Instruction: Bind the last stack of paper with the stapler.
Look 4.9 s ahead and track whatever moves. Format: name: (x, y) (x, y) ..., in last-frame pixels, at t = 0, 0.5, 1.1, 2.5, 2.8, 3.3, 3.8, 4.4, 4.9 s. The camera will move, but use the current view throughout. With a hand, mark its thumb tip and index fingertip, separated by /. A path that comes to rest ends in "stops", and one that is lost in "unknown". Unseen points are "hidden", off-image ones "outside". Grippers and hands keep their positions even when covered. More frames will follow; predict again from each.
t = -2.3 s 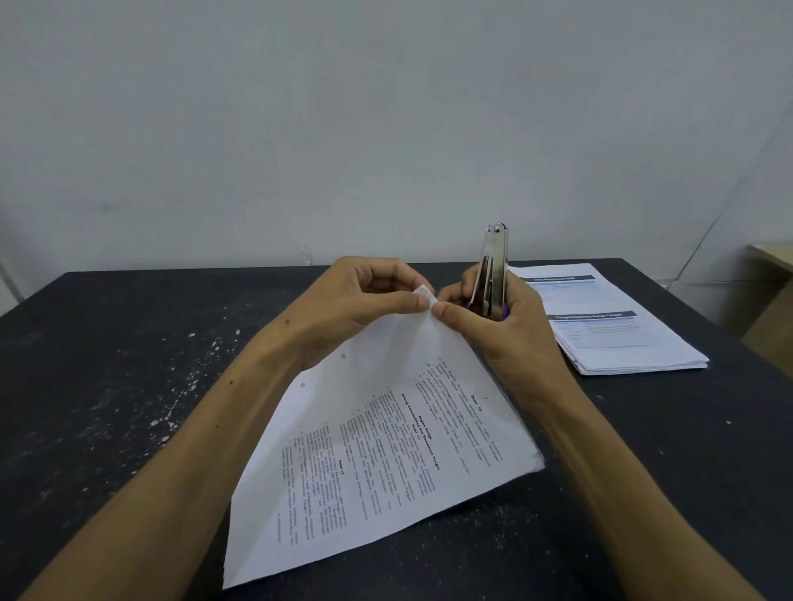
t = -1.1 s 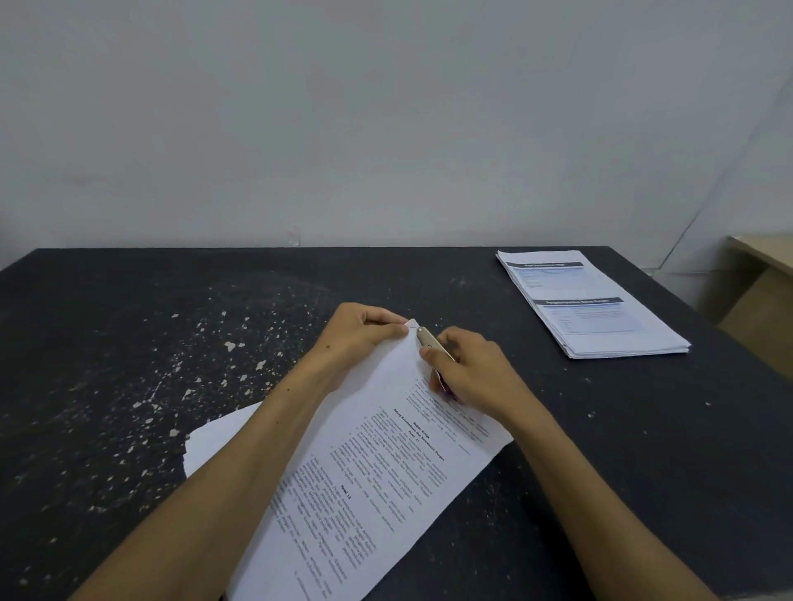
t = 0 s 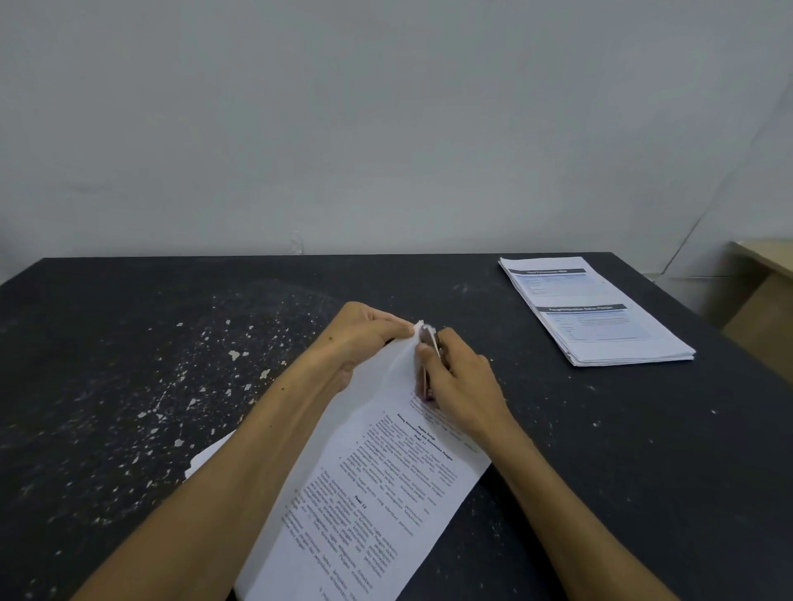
metal and purple stapler: (430, 362) (439, 365) (438, 357) (446, 347) (444, 367) (446, 365) (455, 359) (454, 365) (450, 369)
left hand: (414, 327)/(420, 331) (412, 323)/(417, 329) (415, 326)/(424, 333) (412, 330)/(418, 337) (413, 324)/(421, 331) (421, 325)/(431, 334) (426, 327)/(435, 335) (422, 349)/(430, 344) (421, 358)/(428, 349)
right hand: (419, 340)/(426, 358) (427, 346)/(430, 362) (417, 347)/(426, 358) (434, 334)/(436, 350) (435, 338)/(434, 352) (429, 342)/(432, 351) (426, 338)/(438, 348) (427, 351)/(433, 354) (425, 358)/(429, 353)

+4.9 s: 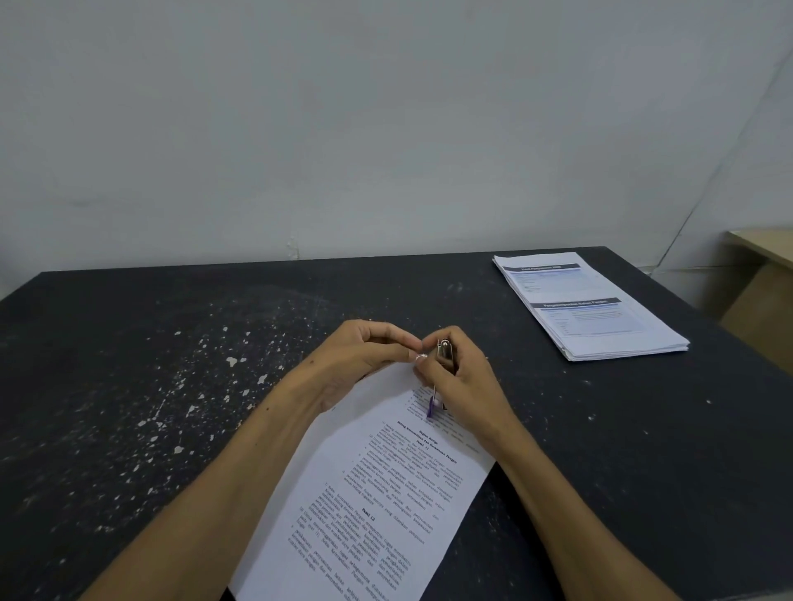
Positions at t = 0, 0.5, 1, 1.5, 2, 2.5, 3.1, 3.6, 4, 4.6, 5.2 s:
stack of white printed text pages: (359, 476) (361, 476) (360, 477) (361, 477) (361, 478) (369, 480) (370, 485) stops
metal and purple stapler: (444, 368) (444, 370) (445, 372) (445, 374) (444, 377) (436, 388) (425, 373) (423, 364) stops
left hand: (414, 358)/(421, 349) (411, 351)/(420, 344) (410, 352)/(419, 345) (413, 356)/(419, 345) (412, 357)/(418, 340) (401, 345)/(404, 336) (400, 346)/(407, 349) (398, 347)/(404, 350) (397, 345)/(402, 345) (399, 346)/(406, 351) (401, 349)/(407, 350)
right hand: (419, 358)/(423, 353) (419, 358)/(426, 336) (419, 357)/(422, 338) (424, 358)/(417, 336) (426, 355)/(423, 338) (421, 364)/(421, 352) (410, 349)/(422, 343) (407, 356)/(416, 352) (406, 351)/(415, 343) (410, 357)/(419, 358) (407, 350)/(420, 358)

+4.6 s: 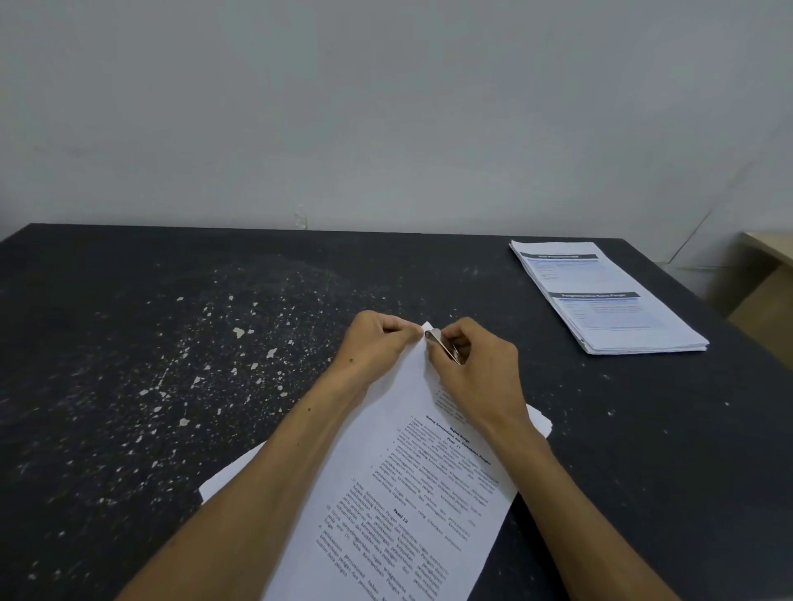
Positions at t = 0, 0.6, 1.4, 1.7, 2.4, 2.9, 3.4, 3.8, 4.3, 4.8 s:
metal and purple stapler: (445, 349) (442, 345) (445, 356) (445, 357) (442, 352) (450, 334) (449, 329) (482, 334) (503, 340) (500, 321)
left hand: (417, 328)/(424, 334) (419, 331)/(426, 332) (420, 328)/(425, 331) (419, 327)/(424, 333) (419, 330)/(424, 331) (423, 329)/(429, 333) (419, 332)/(428, 332) (423, 334)/(427, 335) (433, 338)/(436, 339) (432, 339)/(433, 338)
right hand: (429, 340)/(438, 341) (426, 333)/(439, 341) (437, 322)/(432, 340) (435, 325)/(437, 339) (430, 329)/(433, 335) (424, 330)/(432, 326) (435, 328)/(437, 335) (457, 321)/(458, 336) (475, 337)/(479, 342) (488, 282)/(482, 306)

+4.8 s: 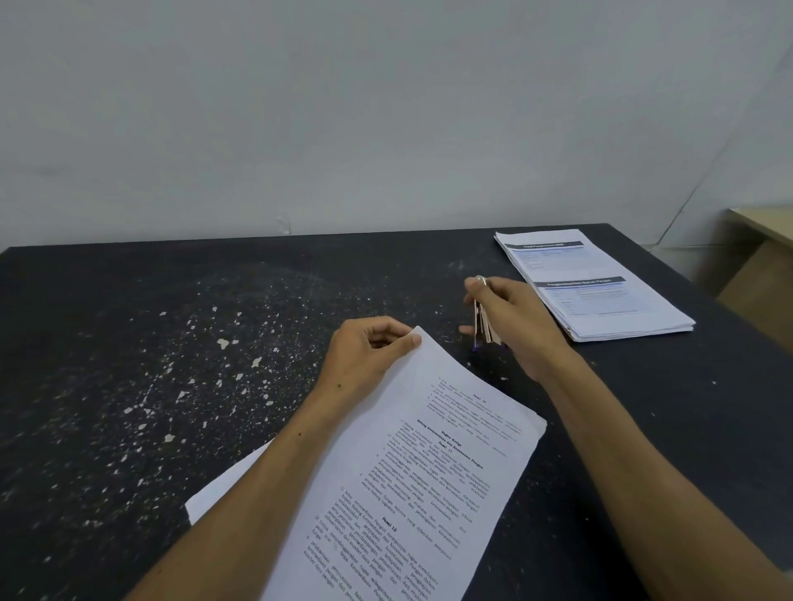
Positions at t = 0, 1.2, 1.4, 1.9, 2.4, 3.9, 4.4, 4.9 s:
stack of white printed text pages: (385, 473) (382, 474) (382, 474) (382, 477) (368, 458) (358, 240) (372, 243) (351, 253)
metal and purple stapler: (483, 315) (435, 307) (432, 304) (425, 303) (465, 298) (465, 231) (471, 253) (531, 251)
left hand: (415, 337)/(417, 336) (414, 341)/(406, 339) (417, 344)/(406, 340) (422, 343)/(402, 334) (384, 332)/(386, 335) (299, 177)/(298, 169) (312, 180)/(313, 181) (349, 121)/(330, 123)
right hand: (469, 277)/(464, 300) (439, 268)/(442, 300) (425, 271)/(434, 301) (421, 268)/(423, 304) (449, 260)/(442, 281) (433, 223)/(430, 216) (449, 237)/(446, 239) (530, 207)/(499, 226)

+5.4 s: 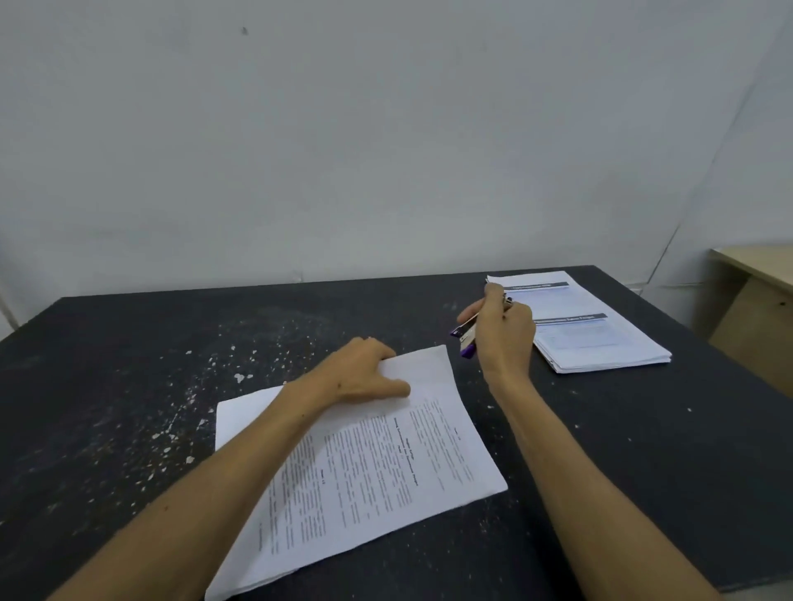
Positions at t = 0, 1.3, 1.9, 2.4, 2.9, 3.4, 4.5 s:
stack of white printed text pages: (353, 459) (356, 467) (358, 478) (360, 478) (356, 491) (358, 493) (354, 480)
metal and purple stapler: (477, 327) (455, 344) (460, 345) (462, 342) (458, 339) (450, 354) (456, 368)
left hand: (409, 384)/(399, 378) (418, 364)/(405, 380) (421, 372)/(414, 389) (426, 372)/(414, 393) (443, 387)/(441, 374) (423, 385)/(423, 374) (410, 361)/(412, 361)
right hand: (496, 288)/(461, 319) (457, 295)/(438, 346) (465, 296)/(439, 343) (469, 297)/(444, 342) (450, 287)/(455, 343) (459, 293)/(434, 349) (422, 365)/(425, 364)

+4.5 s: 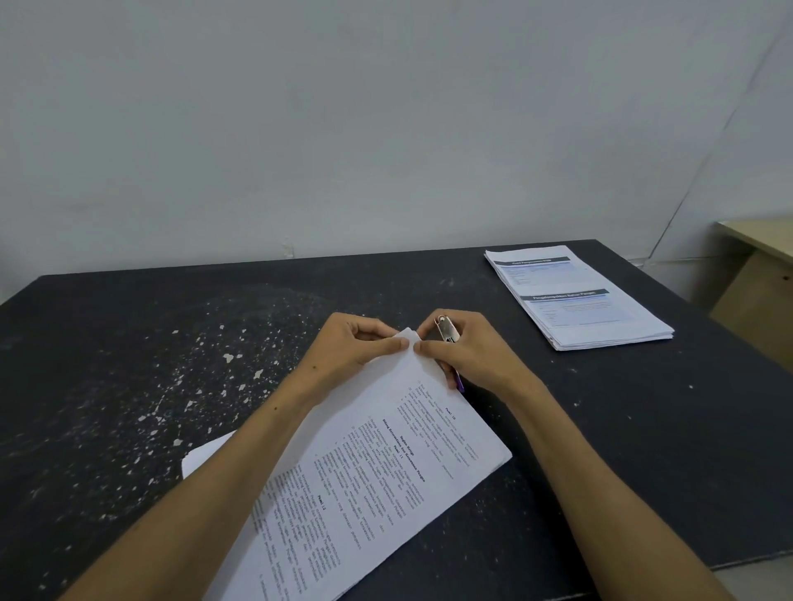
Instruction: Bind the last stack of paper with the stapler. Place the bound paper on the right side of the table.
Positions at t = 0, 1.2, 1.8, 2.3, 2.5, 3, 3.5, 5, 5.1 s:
stack of white printed text pages: (347, 461) (343, 463) (344, 466) (337, 464) (328, 459) (318, 461) (351, 368) (574, 271) (577, 278)
metal and purple stapler: (452, 347) (449, 348) (442, 349) (470, 347) (460, 367) (454, 376) (451, 395) (451, 395) hidden
left hand: (404, 339)/(406, 340) (395, 354)/(394, 349) (399, 353)/(396, 348) (359, 332)/(360, 336) (343, 335)/(345, 334) (341, 332)/(339, 330) (306, 247)/(295, 256) (527, 284)/(527, 275) (532, 287)/(530, 281)
right hand: (417, 343)/(420, 342) (414, 350)/(417, 348) (410, 352)/(414, 350) (449, 325)/(453, 349) (443, 338)/(437, 348) (424, 358)/(429, 346) (410, 309)/(413, 301) (629, 266)/(622, 266) (635, 275)/(627, 276)

